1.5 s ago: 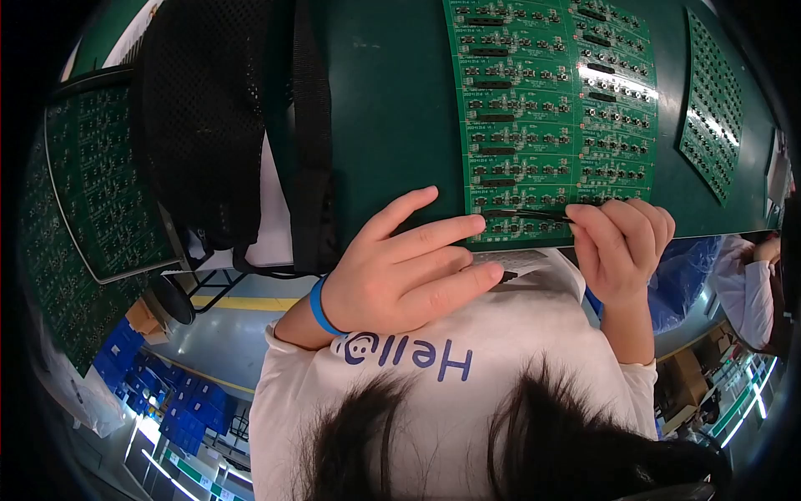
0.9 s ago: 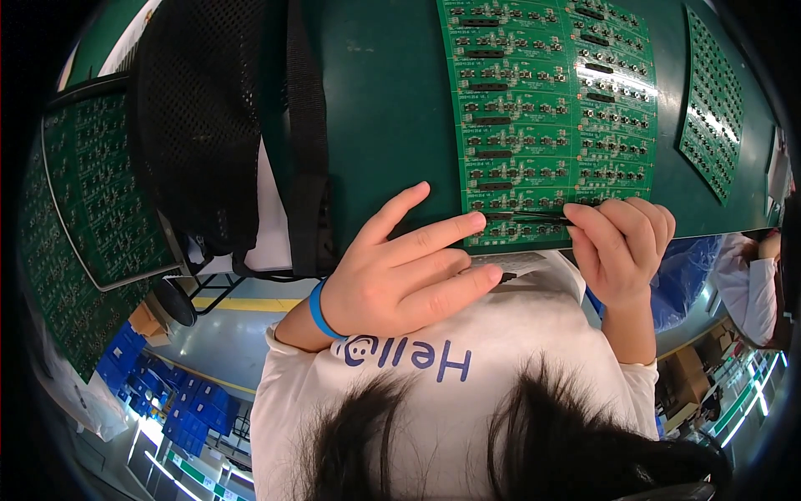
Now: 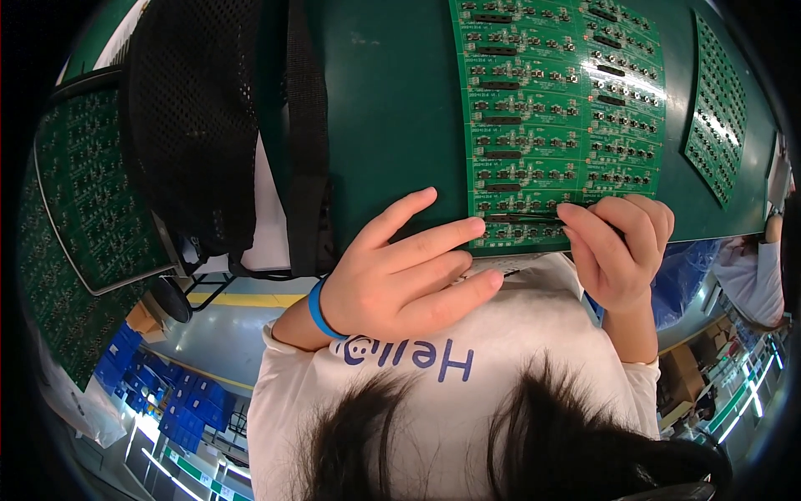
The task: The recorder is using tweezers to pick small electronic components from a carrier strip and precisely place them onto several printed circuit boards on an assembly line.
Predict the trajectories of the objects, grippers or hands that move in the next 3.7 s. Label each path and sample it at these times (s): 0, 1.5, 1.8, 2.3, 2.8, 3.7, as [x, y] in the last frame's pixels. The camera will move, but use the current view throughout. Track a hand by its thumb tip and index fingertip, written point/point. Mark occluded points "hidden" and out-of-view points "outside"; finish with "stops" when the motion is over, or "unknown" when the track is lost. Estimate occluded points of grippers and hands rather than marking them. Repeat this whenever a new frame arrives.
black tweezers: [542, 219] [549, 220] [561, 237] [581, 269] [569, 240] [547, 225]
white carrier sheet with black strips: [508, 268] hidden [507, 266] [486, 264] [474, 265] [508, 254]

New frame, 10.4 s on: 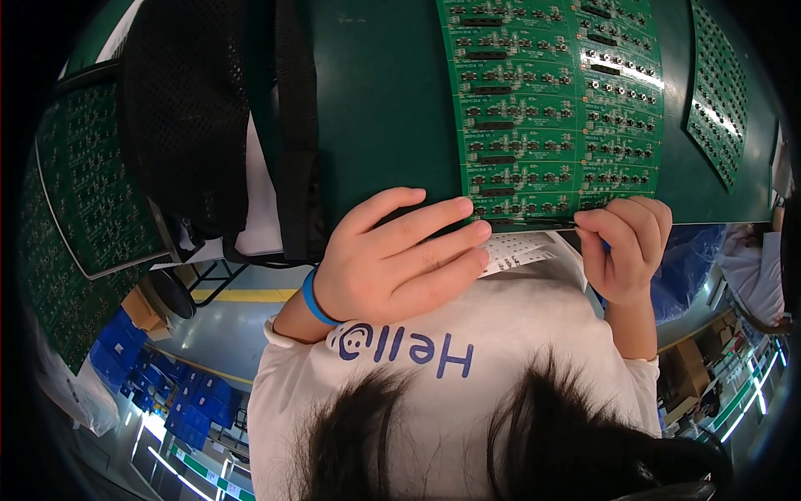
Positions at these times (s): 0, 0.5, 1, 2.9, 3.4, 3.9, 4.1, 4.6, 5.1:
black tweezers: [553, 223] [553, 222] [556, 226] [555, 223] [553, 222] [560, 228] [552, 223] [573, 210] [568, 171]
white carrier sheet with black strips: [508, 252] [510, 249] [509, 251] hidden hidden hidden [506, 249] [500, 244] [492, 220]
large green circuit board panel: [577, 85] [577, 85] [577, 85] [577, 85] [577, 85] [577, 85] [577, 85] [562, 74] [549, 53]
right hand: [577, 224]/[580, 215] [574, 223]/[581, 216] [578, 224]/[583, 218] [578, 226]/[582, 216] [578, 224]/[581, 214] [581, 230]/[587, 219] [576, 228]/[579, 216] [592, 212]/[600, 203] [590, 184]/[599, 172]

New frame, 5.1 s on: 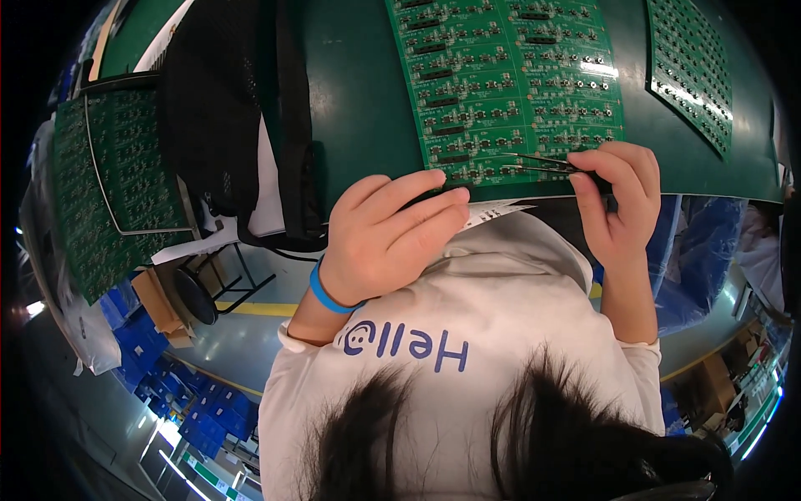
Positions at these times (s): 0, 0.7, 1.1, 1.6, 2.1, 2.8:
black tweezers: [553, 164] [572, 204] [573, 217] [591, 183] [591, 199] [593, 206]
white carrier sheet with black strips: [482, 214] [511, 222] [531, 217] [545, 213] [545, 226] [545, 236]
left hand: [442, 220]/[459, 214] [467, 209]/[458, 145] [475, 222]/[483, 161] [509, 237]/[527, 234] [511, 244]/[521, 245] [511, 258]/[528, 254]
right hand: [578, 175]/[582, 160] [591, 205]/[598, 199] [591, 216]/[595, 208] [616, 183]/[620, 178] [613, 197]/[619, 192] [616, 205]/[621, 197]

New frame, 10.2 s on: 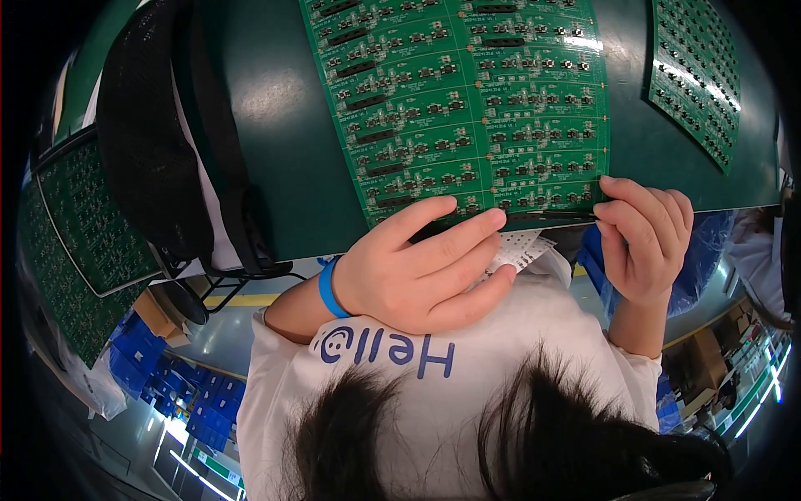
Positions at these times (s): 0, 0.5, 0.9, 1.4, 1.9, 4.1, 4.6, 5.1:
white carrier sheet with black strips: [518, 248] [518, 248] [520, 252] [520, 251] [519, 250] [519, 251] [518, 243] [495, 224]

